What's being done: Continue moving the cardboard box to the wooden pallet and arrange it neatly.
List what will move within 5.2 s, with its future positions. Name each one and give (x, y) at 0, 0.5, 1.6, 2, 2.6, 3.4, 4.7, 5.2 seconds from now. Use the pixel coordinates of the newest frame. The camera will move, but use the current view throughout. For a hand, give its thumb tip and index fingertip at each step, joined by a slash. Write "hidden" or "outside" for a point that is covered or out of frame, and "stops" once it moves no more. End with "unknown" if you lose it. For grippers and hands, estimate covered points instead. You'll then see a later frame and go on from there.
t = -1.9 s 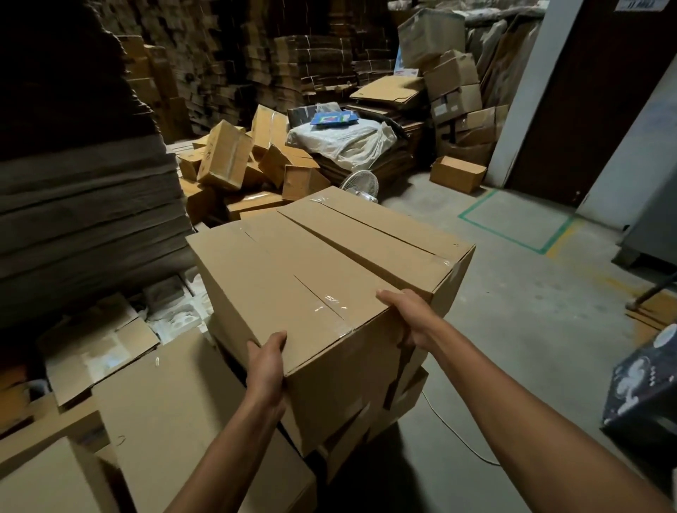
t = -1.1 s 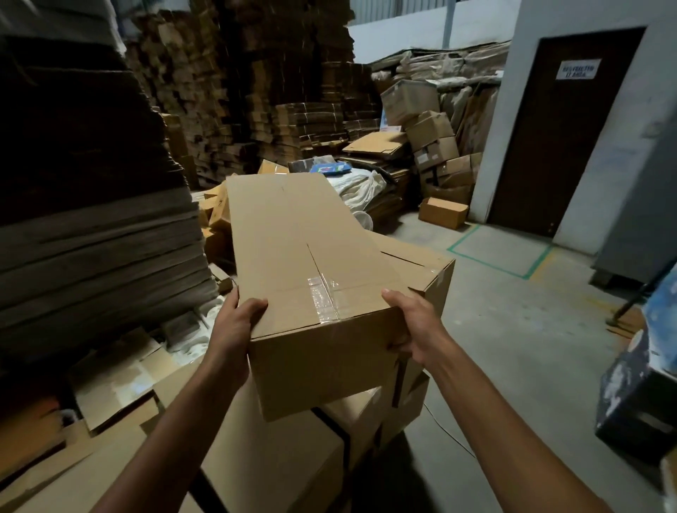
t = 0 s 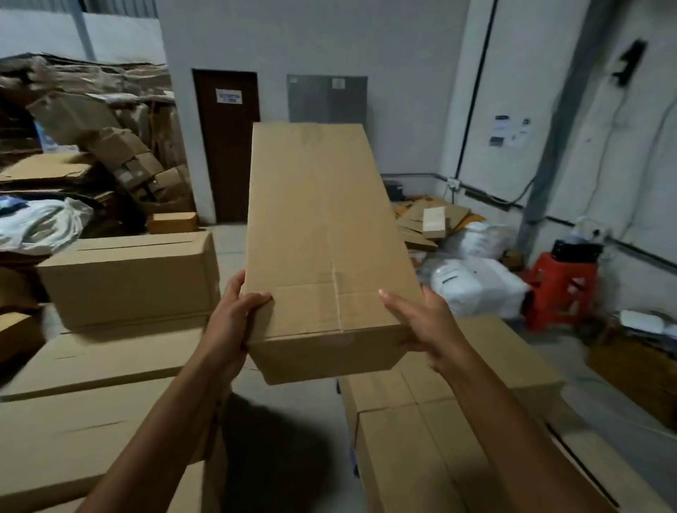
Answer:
long taped cardboard box: (323, 249) outside outside outside outside (596, 467) (550, 462) (557, 463)
left hand: (271, 291)/(262, 268) (629, 499)/(597, 441) outside outside outside (599, 512)/outside outside outside
right hand: (379, 291)/(390, 285) outside outside outside outside outside/(662, 509) outside/(615, 511) outside/(623, 509)

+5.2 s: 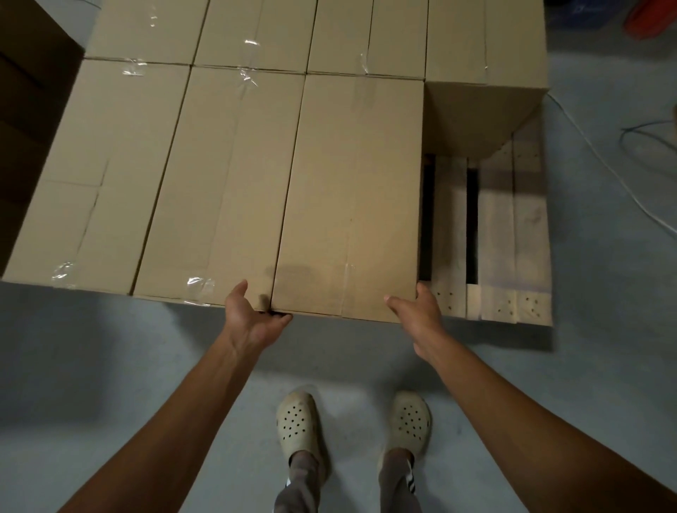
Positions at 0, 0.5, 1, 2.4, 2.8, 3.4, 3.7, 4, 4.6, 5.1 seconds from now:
long taped cardboard box: (349, 198) (354, 130) stops
left hand: (253, 275)/(279, 284) (227, 209)/(198, 164) unknown
right hand: (387, 296)/(418, 282) (392, 269)/(426, 227) unknown

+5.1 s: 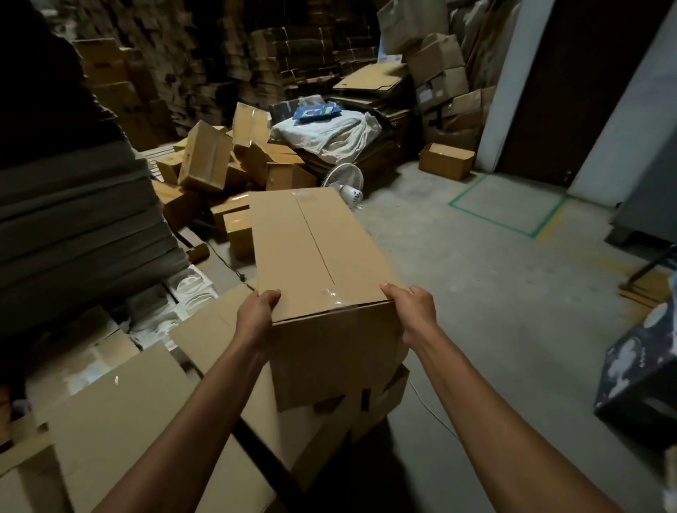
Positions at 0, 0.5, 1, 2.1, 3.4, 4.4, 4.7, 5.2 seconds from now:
long taped cardboard box: (323, 286) (344, 327) outside hidden hidden hidden hidden hidden
left hand: (278, 291)/(283, 291) (204, 384)/(229, 366) outside unknown
right hand: (381, 283)/(387, 294) (387, 455)/(402, 435) unknown

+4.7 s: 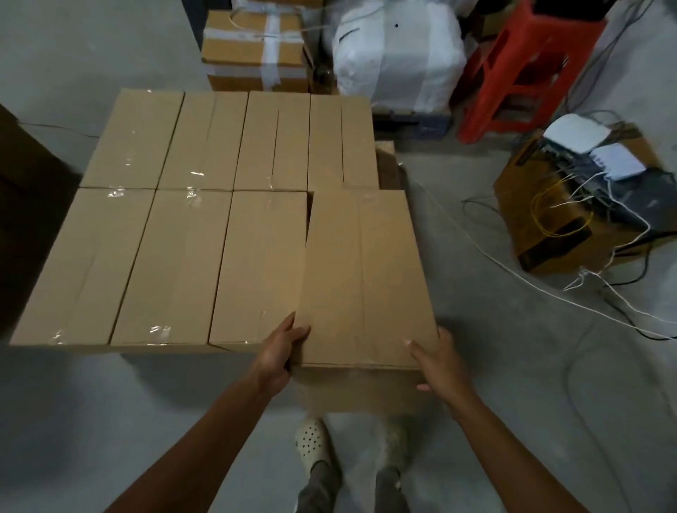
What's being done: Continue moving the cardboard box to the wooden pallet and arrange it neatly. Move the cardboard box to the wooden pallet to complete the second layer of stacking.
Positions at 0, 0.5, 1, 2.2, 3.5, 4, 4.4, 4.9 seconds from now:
long taped cardboard box: (365, 291) (352, 288) (347, 277) (344, 267) (347, 268) (347, 268) (347, 268) hidden
left hand: (309, 328)/(314, 314) (317, 334)/(311, 319) (290, 342)/(301, 353) (287, 319)/(304, 322) (292, 459)/(204, 384) outside unknown
right hand: (407, 341)/(429, 327) (382, 341)/(403, 327) (375, 337)/(387, 328) (375, 324)/(389, 313) (443, 426)/(437, 304) outside unknown

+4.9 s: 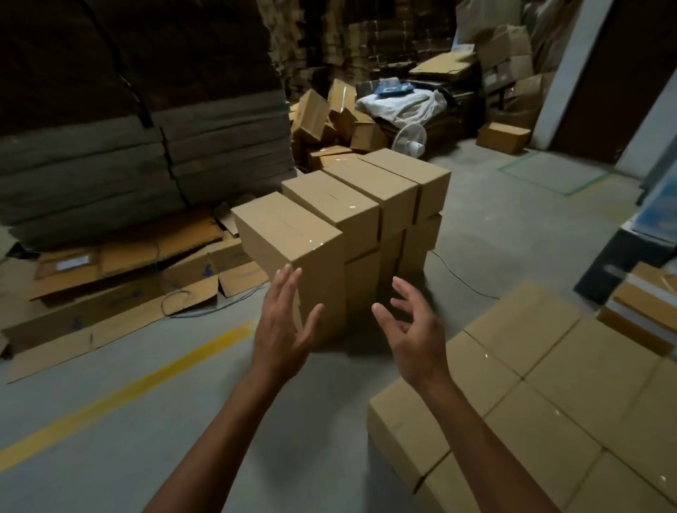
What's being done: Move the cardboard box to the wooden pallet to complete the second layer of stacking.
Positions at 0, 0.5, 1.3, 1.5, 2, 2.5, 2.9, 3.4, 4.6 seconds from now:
long taped cardboard box: (288, 241) (288, 241) (288, 241) (288, 241) (285, 238) (278, 225) (272, 203) (290, 164) (536, 190)
left hand: (320, 306)/(297, 268) (291, 233)/(274, 217) (266, 231)/(266, 241) (270, 234)/(268, 246) (285, 247)/(289, 252) (258, 218)/(256, 219) (235, 183)/(235, 184) (244, 144)/(243, 142) (488, 168)/(488, 178)
right hand: (377, 304)/(394, 276) (339, 223)/(349, 212) (323, 219)/(333, 218) (328, 218)/(338, 218) (327, 225)/(338, 228) (305, 206)/(316, 211) (297, 186)/(306, 194) (318, 153)/(331, 163) (577, 200)/(586, 209)

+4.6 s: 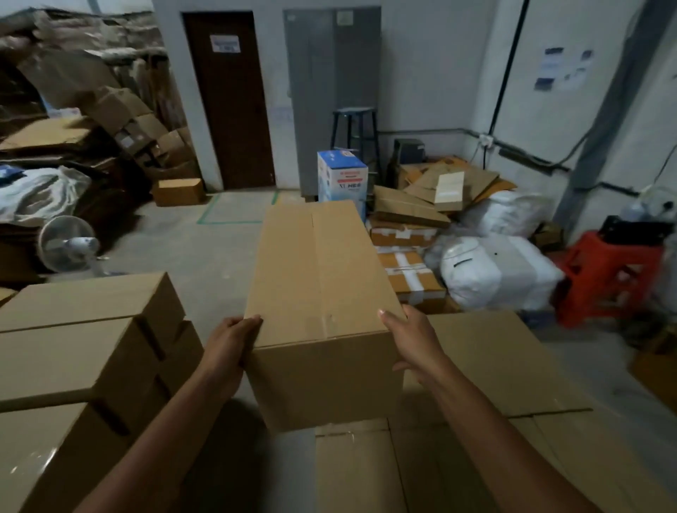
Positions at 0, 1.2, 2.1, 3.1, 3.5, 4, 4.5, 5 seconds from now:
long taped cardboard box: (320, 301) (347, 340) (345, 350) stops
left hand: (258, 316)/(261, 321) (315, 373)/(314, 367) (314, 380)/(311, 372) (305, 396)/(285, 365) outside outside outside outside
right hand: (382, 308)/(386, 305) (380, 372)/(390, 367) (377, 378)/(388, 368) (397, 395)/(401, 361) outside outside outside/(25, 469) (67, 403)/(88, 397)

